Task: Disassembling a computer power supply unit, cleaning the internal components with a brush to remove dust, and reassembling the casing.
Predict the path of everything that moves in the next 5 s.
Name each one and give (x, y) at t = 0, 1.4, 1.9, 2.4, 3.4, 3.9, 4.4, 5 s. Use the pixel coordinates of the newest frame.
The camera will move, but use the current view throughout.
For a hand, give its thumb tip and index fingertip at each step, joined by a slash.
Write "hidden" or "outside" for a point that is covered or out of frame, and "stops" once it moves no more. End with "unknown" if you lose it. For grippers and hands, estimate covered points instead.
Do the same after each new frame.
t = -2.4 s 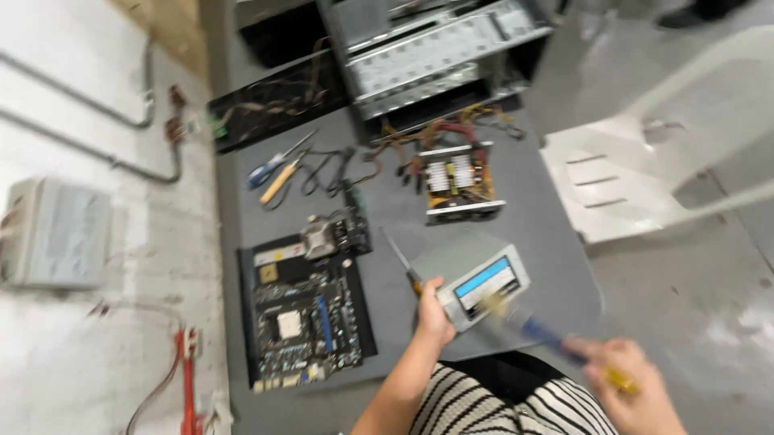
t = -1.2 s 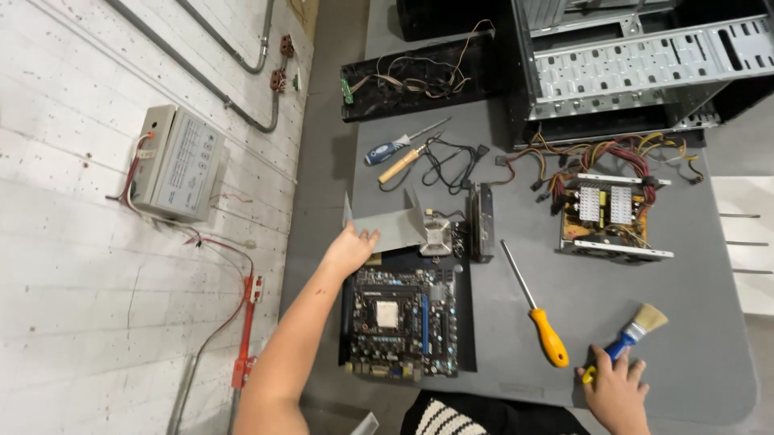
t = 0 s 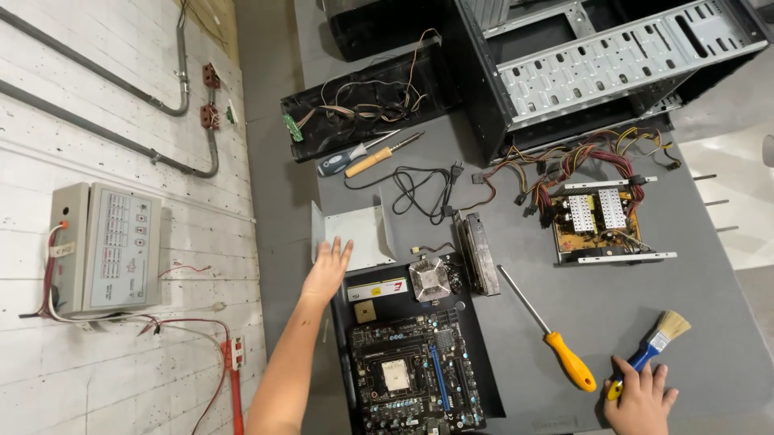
blue-handled paintbrush: (649, 350) (731, 373) stops
yellow-handled screwdriver: (553, 338) (553, 338) (590, 374) outside outside outside stops
open power supply unit with cables: (600, 222) (641, 266) (653, 316) (708, 325) (647, 315) (643, 314) stops
left hand: (336, 275)/(351, 249) (606, 326)/(619, 302) (617, 369)/(630, 363) outside (727, 332)/(740, 334) (723, 333)/(735, 332) (719, 331)/(729, 330) (713, 330)/(725, 328)
right hand: (608, 383)/(618, 357) (657, 410)/(624, 382) (647, 429)/outside outside outside outside outside outside

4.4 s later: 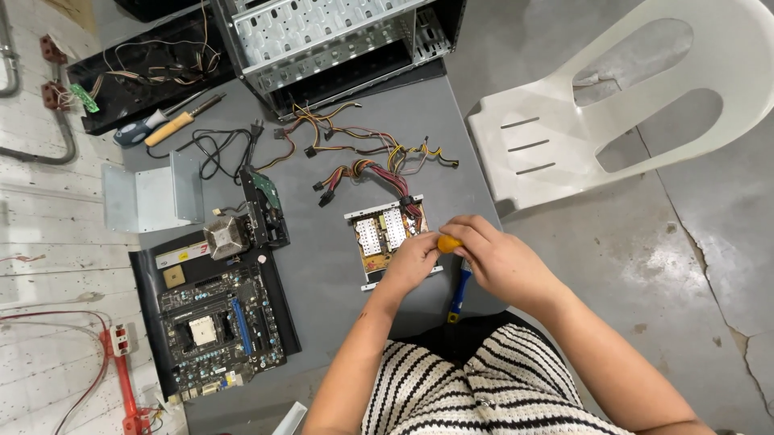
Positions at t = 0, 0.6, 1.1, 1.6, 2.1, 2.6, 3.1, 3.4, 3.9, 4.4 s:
yellow-handled screwdriver: (446, 244) (445, 244) (427, 259) (464, 258) (504, 333) (467, 353) (459, 351) (458, 352) (457, 355) (499, 335)
open power supply unit with cables: (389, 242) (389, 242) (390, 240) (392, 238) (388, 232) (386, 229) (385, 228) (384, 228) (384, 228) (384, 263)
left hand: (441, 248)/(450, 246) (440, 248)/(450, 245) (444, 267)/(449, 241) (425, 278)/(423, 259) (420, 267)/(421, 261) (413, 235)/(425, 227) (414, 237)/(424, 229) (415, 240)/(426, 231) (414, 248)/(423, 240) (398, 310)/(423, 293)
right hand: (453, 247)/(445, 230) (452, 248)/(440, 234) (462, 261)/(440, 270) (473, 270)/(481, 255) (514, 363)/(514, 325) (475, 382)/(480, 348) (466, 377)/(472, 345) (484, 386)/(468, 352) (468, 383)/(470, 346) (506, 378)/(513, 354)

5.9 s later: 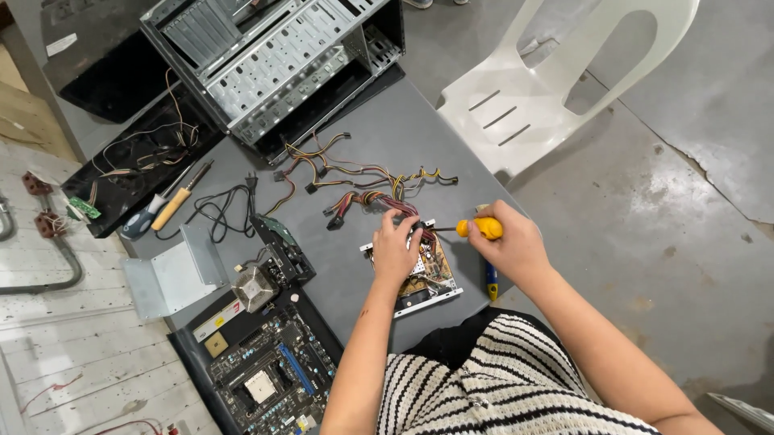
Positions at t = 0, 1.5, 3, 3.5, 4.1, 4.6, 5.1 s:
yellow-handled screwdriver: (469, 228) (434, 219) (418, 225) (420, 222) (414, 240) (356, 291) (357, 294)
left hand: (420, 230)/(416, 220) (444, 228)/(445, 201) (448, 225)/(440, 208) (448, 223)/(442, 205) (444, 222)/(440, 227) (390, 261)/(395, 266) (389, 263)/(393, 269)
right hand: (471, 225)/(481, 218) (417, 245)/(426, 197) (445, 220)/(401, 197) (450, 225)/(409, 192) (452, 209)/(448, 198) (435, 238)/(436, 238) (435, 237)/(436, 235)

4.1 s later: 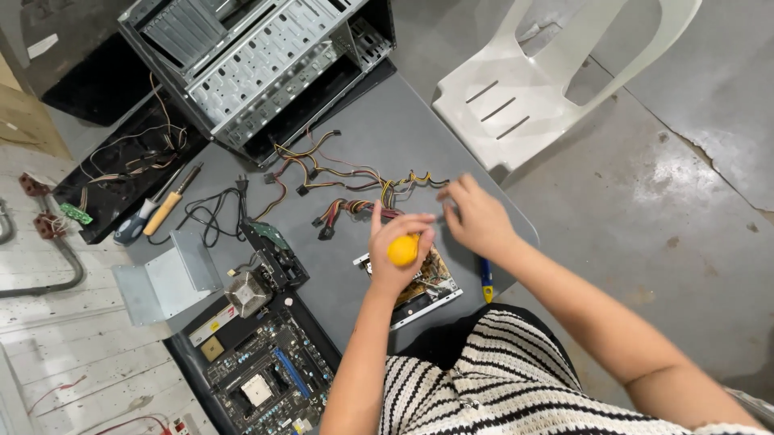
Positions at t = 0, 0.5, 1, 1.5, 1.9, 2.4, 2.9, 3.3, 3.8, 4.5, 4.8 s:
yellow-handled screwdriver: (404, 249) (343, 307) (344, 309) (277, 411) outside outside outside outside (460, 295) (474, 266) (471, 268)
left hand: (435, 230)/(431, 235) (377, 276)/(383, 279) (376, 278)/(381, 282) (295, 370)/(306, 366) outside outside outside (325, 428)/(317, 427) (443, 310)/(463, 277) (470, 280)/(480, 259) (470, 278)/(476, 259)
right hand: (445, 212)/(442, 201) (431, 237)/(432, 237) (431, 236)/(432, 234) (399, 262)/(397, 259) (289, 308)/(284, 308) (294, 321)/(294, 318) (327, 306)/(316, 294) (336, 394)/(312, 392) (463, 309)/(472, 272) (474, 277)/(474, 246) (470, 278)/(470, 251)

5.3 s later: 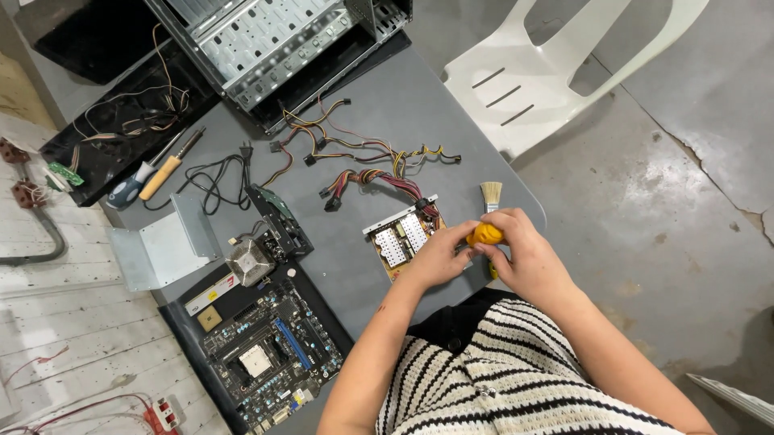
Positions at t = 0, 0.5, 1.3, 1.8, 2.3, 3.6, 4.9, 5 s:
yellow-handled screwdriver: (485, 234) (470, 254) (463, 245) (466, 233) (441, 236) (468, 237) (397, 268) (380, 284)
left hand: (483, 250)/(489, 230) (468, 258)/(472, 246) (488, 256)/(474, 243) (477, 249)/(472, 234) (475, 239)/(461, 230) (482, 250)/(472, 234) (430, 259)/(417, 251) (413, 272)/(399, 263)
right hand: (483, 246)/(486, 220) (469, 267)/(458, 244) (466, 257)/(473, 234) (486, 255)/(437, 246) (471, 263)/(462, 217) (501, 235)/(474, 219) (458, 250)/(457, 248) (458, 249)/(460, 247)

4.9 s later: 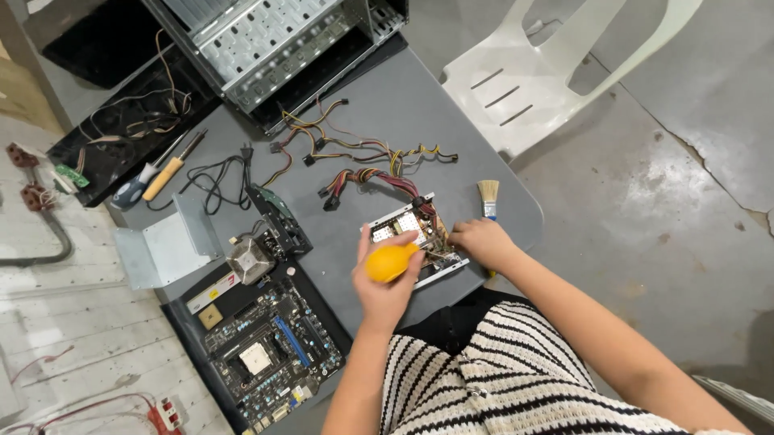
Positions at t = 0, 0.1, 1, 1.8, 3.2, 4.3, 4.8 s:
yellow-handled screwdriver: (392, 260) (374, 275) (370, 298) (267, 388) (350, 295) (381, 279) (383, 291)
open power supply unit with cables: (415, 240) (414, 243) (415, 244) (400, 247) stops
left hand: (424, 251)/(411, 243) (407, 264)/(393, 255) (398, 284)/(381, 276) (283, 364)/(275, 358) (377, 284)/(357, 275) (393, 290)/(385, 262) (388, 302)/(392, 275)
right hand: (456, 246)/(455, 245) (456, 245)/(458, 244) (455, 244)/(452, 238) (355, 263)/(354, 263) (342, 314)/(313, 293) (378, 292)/(362, 268) (381, 302)/(370, 280)

